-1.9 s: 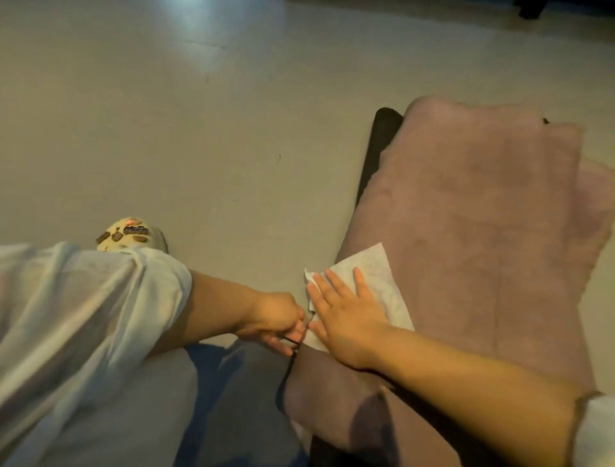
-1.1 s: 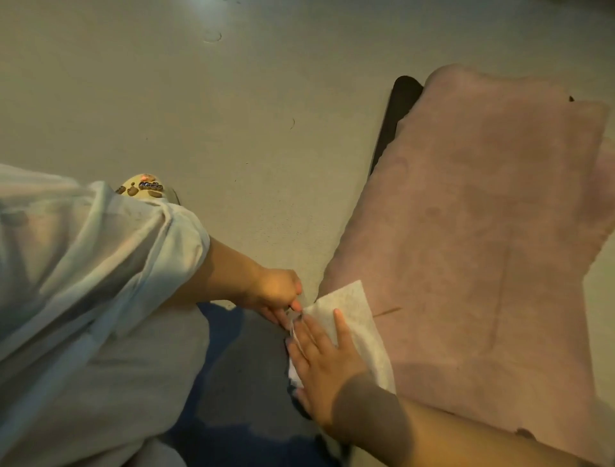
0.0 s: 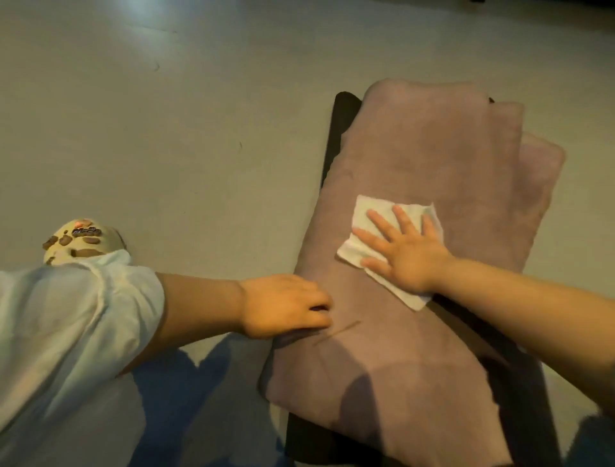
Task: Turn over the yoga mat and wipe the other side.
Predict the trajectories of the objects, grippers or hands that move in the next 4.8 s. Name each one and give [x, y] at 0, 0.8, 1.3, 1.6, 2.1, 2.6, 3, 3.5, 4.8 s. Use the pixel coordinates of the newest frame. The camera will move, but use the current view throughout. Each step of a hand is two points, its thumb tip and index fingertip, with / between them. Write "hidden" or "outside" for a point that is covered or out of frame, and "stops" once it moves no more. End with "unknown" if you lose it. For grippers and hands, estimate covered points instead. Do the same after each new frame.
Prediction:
pink yoga mat: [418, 265] [418, 265] [418, 265] [415, 268] [369, 276] [345, 280] [342, 266] [349, 266] [349, 266]
white wipe: [392, 246] [391, 362] [473, 220] [477, 222] [361, 256] [300, 341] [309, 313] [320, 278] [306, 349]
left hand: [313, 325]/[325, 318] [335, 304]/[360, 266] [352, 313]/[361, 260] [331, 242]/[321, 198] [210, 264]/[215, 215] [214, 266]/[187, 222] [208, 190]/[210, 201] [213, 290]/[218, 223] [214, 341]/[270, 278]
right hand: [360, 257]/[356, 223] [386, 411]/[350, 381] [437, 220]/[442, 195] [443, 221]/[452, 196] [325, 266]/[322, 232] [277, 370]/[256, 339] unknown

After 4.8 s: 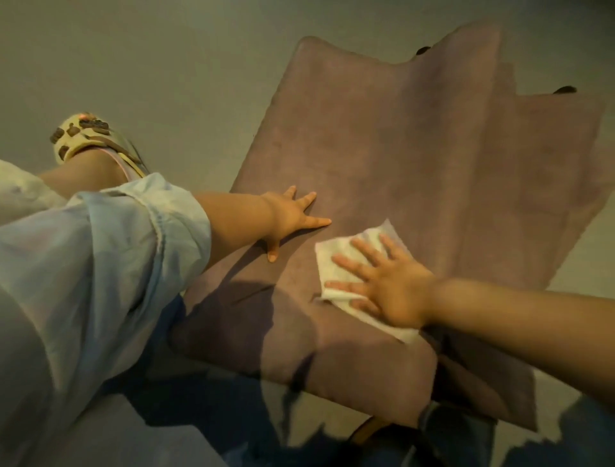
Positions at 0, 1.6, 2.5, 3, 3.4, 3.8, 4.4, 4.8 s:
white wipe: [367, 277] [269, 345] [446, 176] [427, 282] [439, 255] [339, 210] [342, 174] [312, 192]
left hand: [272, 258]/[331, 214] [265, 201]/[280, 189] [347, 279]/[379, 207] [351, 280]/[373, 206] [359, 279]/[364, 226] [337, 163]/[342, 163] [294, 243]/[290, 184] [280, 212]/[282, 186]
right hand: [347, 302]/[324, 276] [266, 381]/[226, 363] [424, 178]/[427, 153] [406, 290]/[434, 248] [424, 240]/[471, 210] [321, 200]/[337, 164] [323, 182]/[324, 152] [282, 201]/[281, 182]

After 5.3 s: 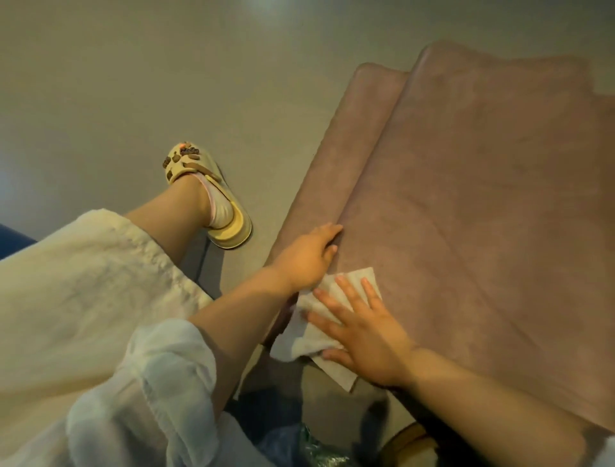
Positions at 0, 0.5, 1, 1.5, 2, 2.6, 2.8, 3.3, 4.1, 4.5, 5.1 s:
white wipe: [329, 324] [397, 295] [399, 297] [354, 287] [385, 289] [424, 219] [406, 170] [463, 187] [478, 295] [500, 206] [579, 270]
left hand: [334, 244]/[340, 221] [399, 315]/[400, 264] [421, 329]/[426, 301] [361, 330]/[374, 296] [407, 337]/[420, 307] [446, 252]/[457, 223] [436, 184]/[432, 157] [485, 204]/[492, 180] [508, 342]/[500, 306] [534, 230]/[540, 198] outside/[607, 267]
right hand: [325, 352]/[313, 313] [418, 295]/[395, 263] [472, 296]/[459, 274] [466, 303]/[461, 271] [472, 296]/[460, 271] [502, 283]/[500, 264] [492, 283]/[494, 265] [501, 279]/[498, 261] [603, 286]/[604, 263] outside/[608, 270] outside/[601, 274]

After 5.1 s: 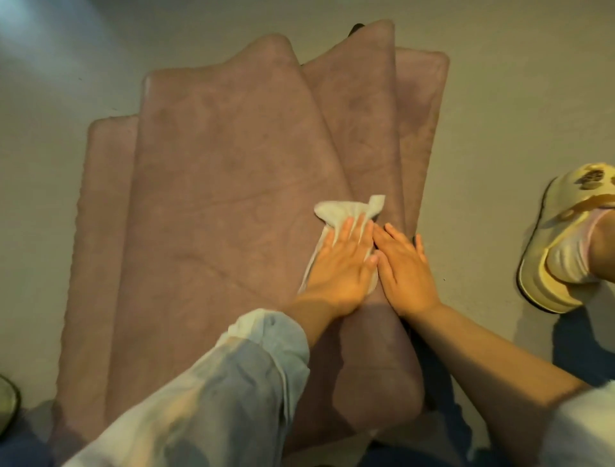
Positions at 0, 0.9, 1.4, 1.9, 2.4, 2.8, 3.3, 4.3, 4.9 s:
pink yoga mat: [255, 231] [254, 256] [248, 258] [258, 252] [265, 238] stops
white wipe: [344, 236] [241, 329] [147, 349] [112, 342] [121, 342] [142, 332] [142, 353] [106, 265] [151, 229]
left hand: [375, 255]/[367, 217] [273, 364]/[261, 335] [166, 351]/[163, 316] [98, 325]/[108, 303] [128, 327]/[89, 290] [199, 333]/[160, 277] [179, 370]/[186, 308] [87, 230]/[112, 221] [180, 234]/[176, 198]
right hand: [378, 249]/[369, 223] [321, 291]/[339, 231] [187, 307]/[195, 231] [153, 409]/[108, 369] [245, 334]/[236, 290] [283, 426]/[251, 382] [320, 421]/[311, 406] [108, 369]/[145, 252] [150, 351]/[187, 258]

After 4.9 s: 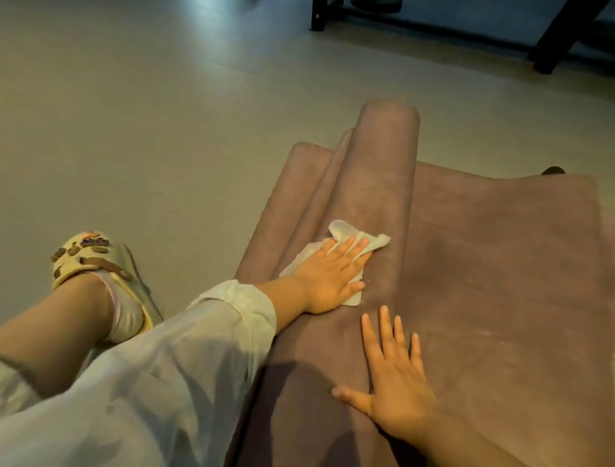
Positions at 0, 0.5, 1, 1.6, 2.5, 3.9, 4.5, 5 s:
pink yoga mat: [428, 303] [428, 303] [428, 303] [428, 303] [428, 303] [428, 303] [428, 303] [399, 333]
white wipe: [335, 260] [268, 442] [241, 463] [281, 340] [317, 253] outside [350, 383] [329, 354]
left hand: [361, 279]/[369, 246] outside/[320, 438] outside/[318, 458] [293, 301]/[301, 276] [307, 385]/[288, 324] [278, 319]/[336, 315] unknown
right hand: [334, 390]/[374, 309] [325, 385]/[365, 306] outside/[239, 420] [249, 379]/[265, 372] [292, 270]/[294, 255] outside [330, 410]/[322, 355] [312, 386]/[299, 323]

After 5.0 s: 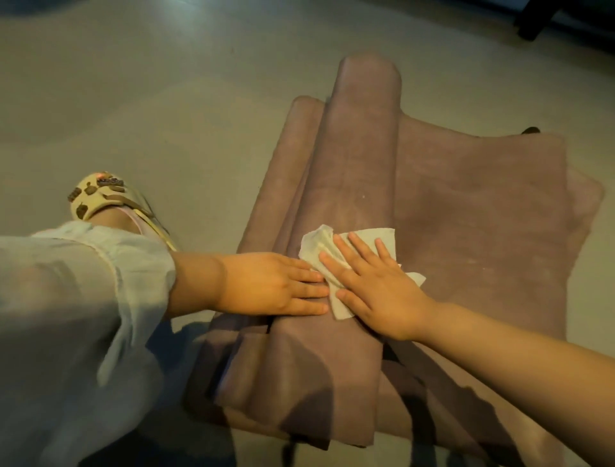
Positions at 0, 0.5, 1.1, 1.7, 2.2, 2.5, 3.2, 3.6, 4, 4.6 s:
pink yoga mat: [399, 265] [386, 251] [401, 248] stops
white wipe: [351, 268] [299, 202] [270, 343] [329, 228] [302, 365] [272, 336] [363, 192] [348, 265] [358, 351] [396, 242]
left hand: [283, 302]/[309, 306] [223, 275]/[258, 282] [249, 247]/[260, 243] [249, 256]/[287, 241] [259, 264]/[311, 225] [258, 266]/[314, 224] [262, 265]/[321, 234] [259, 266]/[316, 237] [303, 255]/[351, 255] [303, 257]/[344, 257]
right hand: [339, 290]/[320, 247] [278, 216]/[274, 184] [254, 380]/[234, 334] [310, 240]/[311, 209] [292, 390]/[275, 349] [261, 368]/[252, 336] [350, 198]/[366, 180] [321, 281]/[323, 245] [354, 377]/[338, 337] [370, 250]/[373, 222]

